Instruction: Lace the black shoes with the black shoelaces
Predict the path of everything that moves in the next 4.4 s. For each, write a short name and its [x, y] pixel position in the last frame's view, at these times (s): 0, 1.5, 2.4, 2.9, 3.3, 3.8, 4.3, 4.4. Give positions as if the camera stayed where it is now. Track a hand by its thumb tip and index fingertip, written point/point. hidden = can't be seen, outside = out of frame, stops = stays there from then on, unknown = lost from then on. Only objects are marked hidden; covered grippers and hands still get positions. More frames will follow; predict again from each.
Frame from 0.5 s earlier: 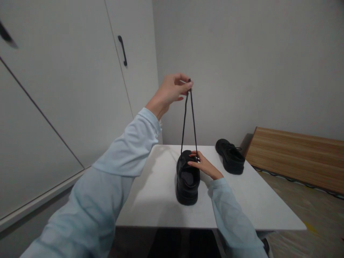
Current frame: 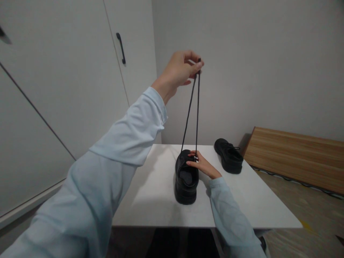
black shoelace: [193, 104] [175, 146] [175, 164] [175, 164] [176, 163] [178, 161] [175, 158] [175, 158]
left hand: [202, 66]/[202, 66] [186, 117]/[187, 116] [179, 159]/[180, 160] [180, 160]/[180, 160] [180, 162]/[181, 160] [176, 162]/[180, 158] [168, 153]/[170, 152] [169, 152]/[169, 150]
right hand: [187, 162]/[190, 153] [188, 161]/[190, 151] [187, 162]/[184, 161] [187, 162]/[182, 160] [187, 162]/[183, 161] [186, 161]/[185, 163] [191, 157]/[191, 159] [193, 154]/[193, 157]

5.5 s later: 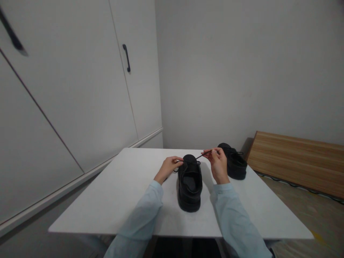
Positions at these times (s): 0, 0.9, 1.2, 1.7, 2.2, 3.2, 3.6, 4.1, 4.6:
black shoelace: [191, 162] [198, 163] [197, 165] [197, 165] [195, 166] [193, 166] [192, 166] [192, 164] [186, 161]
left hand: [184, 162]/[183, 160] [191, 168]/[197, 165] [191, 169]/[195, 167] [191, 168]/[194, 168] [191, 169]/[194, 168] [193, 168]/[194, 167] [192, 171]/[193, 169] [191, 166]/[191, 165] [181, 155]/[181, 156]
right hand: [213, 149]/[213, 151] [221, 147]/[219, 146] [202, 159]/[203, 162] [200, 160]/[200, 164] [195, 164]/[196, 165] [195, 164]/[193, 164] [194, 164]/[192, 165] [194, 164]/[195, 162] [191, 172]/[191, 158]

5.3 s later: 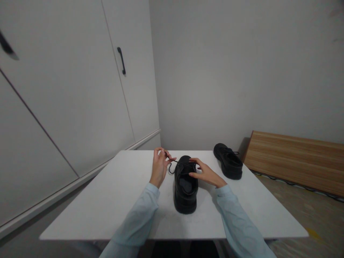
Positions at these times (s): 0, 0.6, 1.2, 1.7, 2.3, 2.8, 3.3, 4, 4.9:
black shoelace: [176, 163] [175, 164] [176, 168] [181, 168] [184, 168] [187, 165] [192, 166] [192, 171] [174, 172]
left hand: [164, 150]/[164, 151] [160, 148]/[159, 149] [177, 161]/[179, 163] [181, 170]/[181, 170] [185, 173]/[184, 165] [186, 176]/[186, 161] [186, 176]/[186, 163] [186, 176]/[186, 164] [163, 182]/[162, 180]
right hand: [190, 175]/[189, 161] [190, 174]/[189, 161] [190, 173]/[188, 161] [186, 171]/[184, 172] [186, 172]/[185, 173] [190, 165]/[189, 168] [205, 155]/[203, 160] [203, 158]/[202, 164] [201, 159]/[201, 163]

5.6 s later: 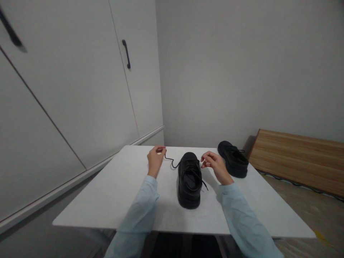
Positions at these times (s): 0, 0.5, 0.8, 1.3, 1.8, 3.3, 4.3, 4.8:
black shoelace: [175, 166] [176, 165] [177, 165] [194, 161] [196, 163] [196, 161] stops
left hand: [165, 149]/[165, 148] [167, 143]/[165, 145] [180, 141]/[179, 140] [195, 155]/[197, 154] [198, 159]/[200, 158] [195, 165]/[196, 164] [196, 164]/[194, 162] [194, 159]/[193, 159]
right hand: [203, 156]/[204, 159] [203, 155]/[204, 157] [203, 155]/[204, 156] [203, 154]/[202, 155] [199, 160]/[199, 161] [202, 162]/[203, 165] [199, 160]/[199, 163] [199, 162]/[200, 162]

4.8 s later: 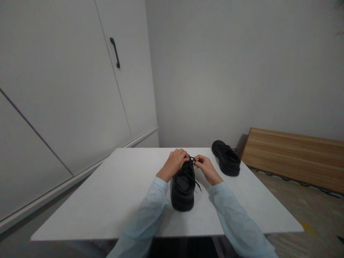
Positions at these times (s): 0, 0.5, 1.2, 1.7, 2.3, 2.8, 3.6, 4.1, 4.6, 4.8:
black shoelace: [192, 161] [192, 160] [185, 161] [178, 159] [178, 158] [177, 161] [181, 169] stops
left hand: [188, 159]/[188, 159] [180, 148]/[181, 151] [162, 139]/[162, 142] [161, 138]/[164, 140] [165, 136]/[167, 138] [167, 145]/[169, 148] [181, 163]/[179, 165] [180, 165]/[179, 166] stops
right hand: [194, 162]/[194, 162] [200, 154]/[203, 155] [196, 163]/[196, 165] [190, 165]/[188, 165] [188, 166]/[187, 166] [191, 160]/[186, 165] [189, 163]/[183, 165] [186, 161]/[182, 165] [186, 164]/[182, 165] [185, 164]/[182, 166]

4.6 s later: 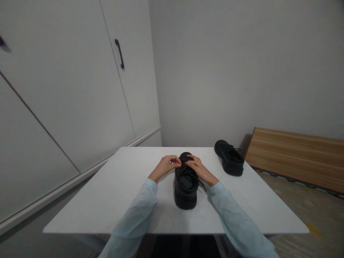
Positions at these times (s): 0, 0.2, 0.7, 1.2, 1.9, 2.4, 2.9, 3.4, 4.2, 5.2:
black shoelace: [183, 168] [184, 168] [184, 168] [185, 167] [191, 163] [193, 161] [194, 161] [195, 162] [193, 165] [192, 165]
left hand: [182, 166]/[181, 165] [182, 166]/[181, 166] [183, 166]/[180, 167] [184, 165]/[181, 167] [187, 171]/[186, 157] [186, 170]/[184, 158] [185, 170]/[185, 159] [185, 170]/[185, 159] [190, 166]/[190, 165] [190, 167]/[190, 167]
right hand: [188, 163]/[184, 165] [187, 164]/[184, 165] [187, 165]/[185, 165] [187, 164]/[185, 166] [196, 155]/[194, 158] [211, 148]/[208, 151] [220, 146]/[217, 150] [218, 147]/[215, 151] [193, 163]/[194, 160] [192, 164]/[193, 159]

